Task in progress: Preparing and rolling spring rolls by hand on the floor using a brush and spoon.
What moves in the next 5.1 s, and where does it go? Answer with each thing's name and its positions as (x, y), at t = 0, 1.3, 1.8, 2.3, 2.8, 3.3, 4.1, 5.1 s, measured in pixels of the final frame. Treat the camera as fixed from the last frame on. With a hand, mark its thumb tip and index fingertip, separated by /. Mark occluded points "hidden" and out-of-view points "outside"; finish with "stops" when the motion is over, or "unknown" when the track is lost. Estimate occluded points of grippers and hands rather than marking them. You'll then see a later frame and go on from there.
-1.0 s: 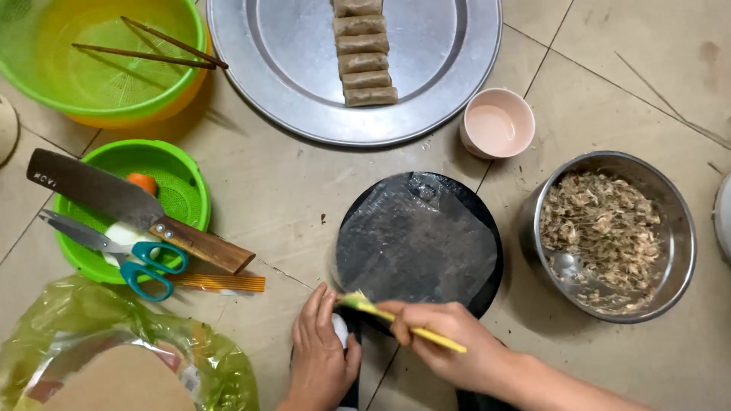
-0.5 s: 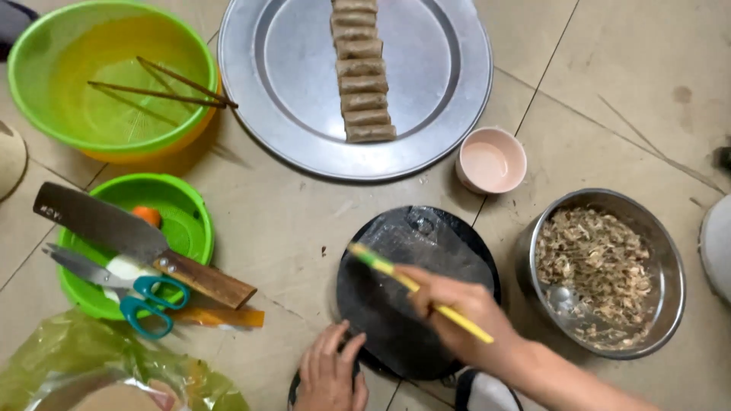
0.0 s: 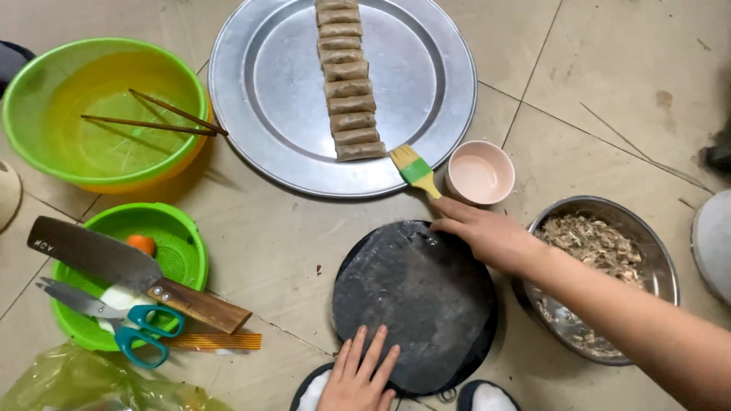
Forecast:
yellow and green pastry brush: (431, 188) (455, 189) stops
metal spoon: (559, 313) (600, 319) (605, 279) (598, 307) (604, 297) (625, 289) (607, 321) (647, 328)
left hand: (398, 389)/(401, 344) (370, 373)/(359, 338) (370, 381)/(362, 340) (367, 377)/(357, 341) (368, 381)/(359, 341) (369, 377)/(356, 341) (371, 371)/(353, 339) (366, 376)/(354, 340)
right hand: (487, 241)/(434, 225) (600, 327)/(586, 294) (612, 300)/(607, 284) (607, 328)/(595, 317) (607, 315)/(601, 307) (634, 309)/(628, 303) (632, 346)/(611, 328) (697, 366)/(668, 348)

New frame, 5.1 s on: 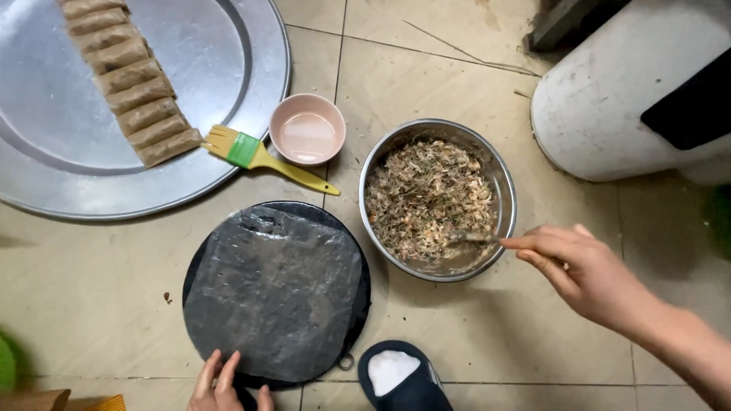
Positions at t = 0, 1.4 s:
metal spoon: (480, 239) (427, 231)
right hand: (523, 259)/(503, 249) (448, 238)/(438, 230)

